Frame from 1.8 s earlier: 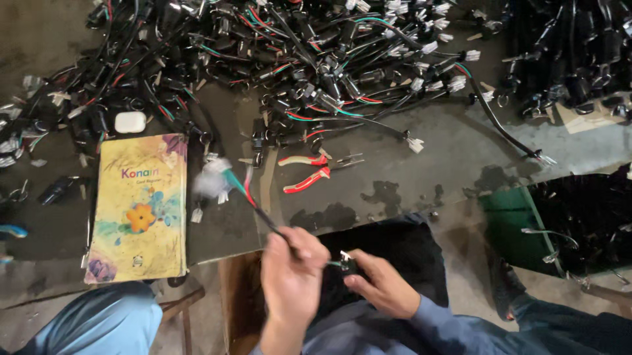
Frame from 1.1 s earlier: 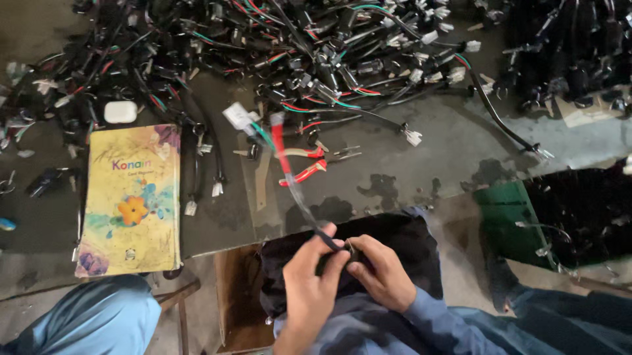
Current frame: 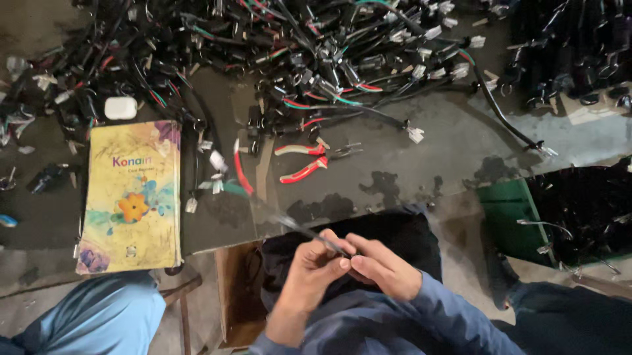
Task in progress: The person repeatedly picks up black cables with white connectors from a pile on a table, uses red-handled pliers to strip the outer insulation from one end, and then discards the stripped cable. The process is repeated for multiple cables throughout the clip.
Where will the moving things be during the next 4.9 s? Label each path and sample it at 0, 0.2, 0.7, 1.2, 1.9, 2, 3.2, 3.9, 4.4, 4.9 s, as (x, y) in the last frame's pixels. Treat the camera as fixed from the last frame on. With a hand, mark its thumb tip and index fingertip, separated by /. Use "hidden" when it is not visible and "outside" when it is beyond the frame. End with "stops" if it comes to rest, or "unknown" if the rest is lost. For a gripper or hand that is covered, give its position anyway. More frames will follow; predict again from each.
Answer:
red-handled pliers: (316, 158) (316, 158) (323, 244) (361, 253) (350, 265) (347, 266) (330, 199) (325, 159) stops
black cable with white connectors: (294, 227) (309, 240) (350, 194) (332, 210) (324, 204) (324, 204) (527, 29) (579, 44) stops
black cable with white connectors: (367, 109) (367, 109) (367, 109) (367, 109) (367, 109) (367, 109) (367, 109) (385, 109) (376, 247) (271, 239)
left hand: (348, 261)/(348, 255) (373, 271)/(366, 249) (330, 259)/(324, 242) (370, 256)/(366, 248) (356, 269)/(345, 265) (358, 271)/(349, 259) (334, 211)/(322, 188) (332, 181)/(337, 180) (365, 268)/(363, 255) (294, 259)/(319, 262)
right hand: (354, 261)/(349, 265) (389, 264)/(359, 254) (384, 247)/(375, 235) (374, 250)/(363, 236) (375, 249)/(370, 227) (368, 250)/(372, 224) (491, 182)/(530, 169) (372, 244)/(371, 230) (391, 203)/(379, 218) (335, 272)/(343, 252)

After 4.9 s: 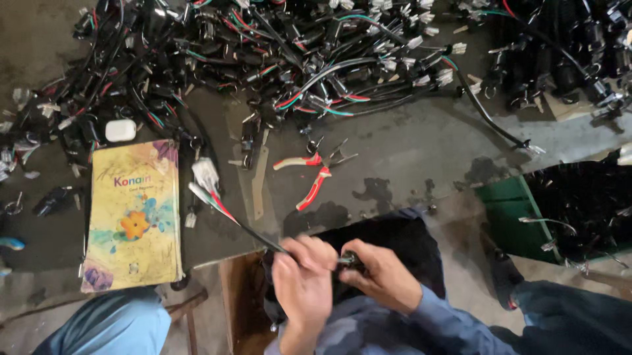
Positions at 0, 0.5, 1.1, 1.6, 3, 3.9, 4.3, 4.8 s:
red-handled pliers: (318, 168) (318, 168) (318, 168) (318, 168) (318, 168) (359, 261) (349, 270) (345, 274)
black cable with white connectors: (272, 246) (283, 254) (269, 233) (308, 207) (315, 233) (328, 214) (327, 202) (320, 203)
left hand: (293, 265)/(318, 267) (295, 268)/(321, 273) (277, 255)/(306, 267) (345, 253)/(340, 234) (373, 281)/(372, 268) (372, 266)/(367, 252) (348, 275)/(340, 265) (356, 279)/(346, 269)
right hand: (336, 277)/(344, 257) (353, 264)/(352, 241) (342, 279)/(343, 261) (351, 264)/(351, 237) (373, 279)/(358, 276) (374, 264)/(366, 244) (364, 256)/(364, 235) (367, 255)/(367, 228)

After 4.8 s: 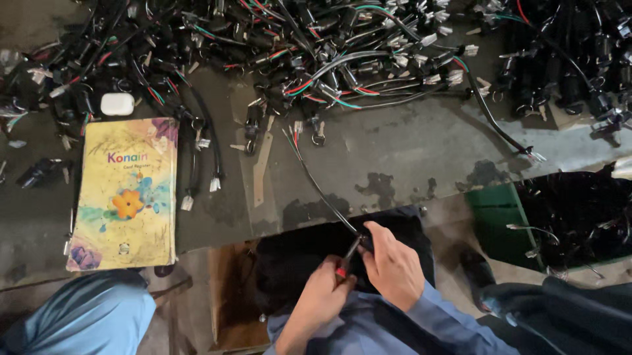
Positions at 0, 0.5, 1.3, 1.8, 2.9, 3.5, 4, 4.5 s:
red-handled pliers: (343, 270) (352, 264) (325, 185) (333, 149) stops
black cable with white connectors: (323, 197) (313, 239) hidden hidden hidden hidden hidden hidden
black cable with white connectors: (332, 63) (332, 63) (332, 63) (367, 179) (342, 234) (311, 205) (302, 210) (329, 248)
left hand: (354, 276)/(344, 266) (360, 263)/(357, 244) (328, 194)/(313, 162) (353, 229)/(327, 185) (338, 249)/(351, 267) (344, 241)/(340, 228) (342, 248)/(338, 232) (358, 264)/(351, 242)
right hand: (367, 252)/(369, 225) (376, 292)/(372, 272) (515, 181)/(567, 169) (374, 253)/(359, 223) (356, 295)/(337, 278) (357, 260)/(354, 245) (354, 270)/(347, 254) (355, 265)/(356, 250)

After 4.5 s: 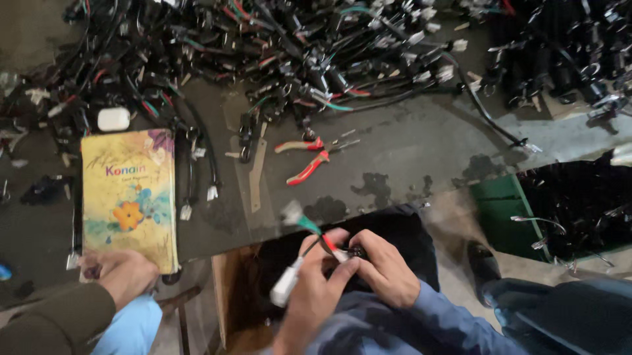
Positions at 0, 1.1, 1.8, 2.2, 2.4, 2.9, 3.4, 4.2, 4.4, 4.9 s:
red-handled pliers: (317, 152) (319, 185) (352, 259) (345, 267) (348, 267) (352, 261) (344, 279) (324, 194) (318, 165) (318, 165)
black cable with white connectors: (326, 247) (368, 176) (324, 198) (327, 190) (326, 189) (314, 218) (330, 209) hidden hidden hidden
black cable with white connectors: (377, 103) (377, 103) (377, 103) (377, 103) (377, 103) (377, 103) (377, 103) (383, 128) (373, 212) (375, 249)
left hand: (356, 262)/(349, 240) (323, 190)/(310, 180) (362, 271)/(359, 258) (352, 270)/(343, 262) (355, 271)/(345, 268) (361, 260)/(355, 243) (353, 277)/(345, 265) (362, 155)/(356, 122) (353, 227)/(345, 200) (361, 255)/(367, 256)
right hand: (354, 262)/(355, 247) (382, 237)/(385, 219) (371, 257)/(367, 223) (361, 258)/(357, 241) (370, 251)/(368, 232) (371, 281)/(371, 264) (362, 269)/(365, 254) (365, 247)/(362, 219) (345, 264)/(332, 248) (383, 239)/(372, 241)

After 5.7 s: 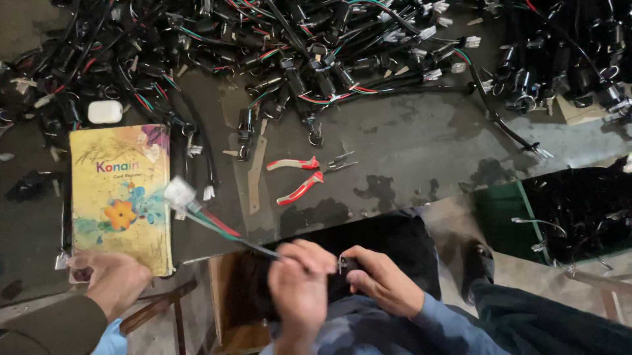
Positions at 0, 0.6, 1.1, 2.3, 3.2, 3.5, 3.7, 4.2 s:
red-handled pliers: (313, 172) (313, 172) (313, 172) (313, 172) (313, 172) (330, 251) (352, 271) (345, 267)
black cable with white connectors: (267, 252) (290, 272) (288, 220) (304, 227) (355, 174) (348, 186) (325, 207) (326, 201)
left hand: (282, 261)/(305, 267) (319, 279)/(338, 276) (316, 229)/(325, 234) (360, 269)/(358, 244) (326, 193)/(299, 154) (336, 270)/(331, 249) (366, 278)/(357, 270) (351, 273)/(343, 257)
right hand: (345, 276)/(340, 266) (355, 236)/(345, 262) (344, 272)/(344, 248) (356, 267)/(354, 249) (373, 244)/(375, 219) (382, 250)/(376, 234) (380, 269)/(370, 242) (365, 252)/(363, 231)

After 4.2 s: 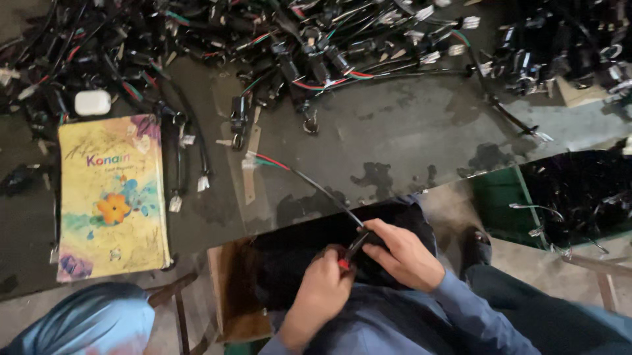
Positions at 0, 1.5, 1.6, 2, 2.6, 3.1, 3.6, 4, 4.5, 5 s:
red-handled pliers: (345, 261) (337, 261) (324, 233) (321, 171) (325, 185) (329, 180) stops
black cable with white connectors: (326, 194) (360, 191) (473, 53) hidden hidden hidden hidden hidden hidden hidden
black cable with white connectors: (393, 75) (393, 75) (393, 75) (393, 75) (386, 97) (378, 246) (372, 240) (252, 240) (283, 204) (288, 213)
left hand: (351, 268)/(343, 252) (346, 263)/(334, 250) (335, 246)/(321, 232) (324, 190)/(316, 155) (319, 209)/(298, 178) (357, 261)/(356, 248) (357, 256)/(356, 262) (280, 249)/(305, 255) (331, 244)/(320, 230) (334, 246)/(323, 229)
right hand: (366, 247)/(363, 225) (402, 231)/(400, 222) (513, 153)/(578, 142) (420, 111)/(431, 79) (416, 118)/(424, 113) (417, 205)/(405, 197) (394, 212)/(386, 219) (333, 269)/(337, 249) (340, 254)/(337, 235) (338, 263)/(337, 239)

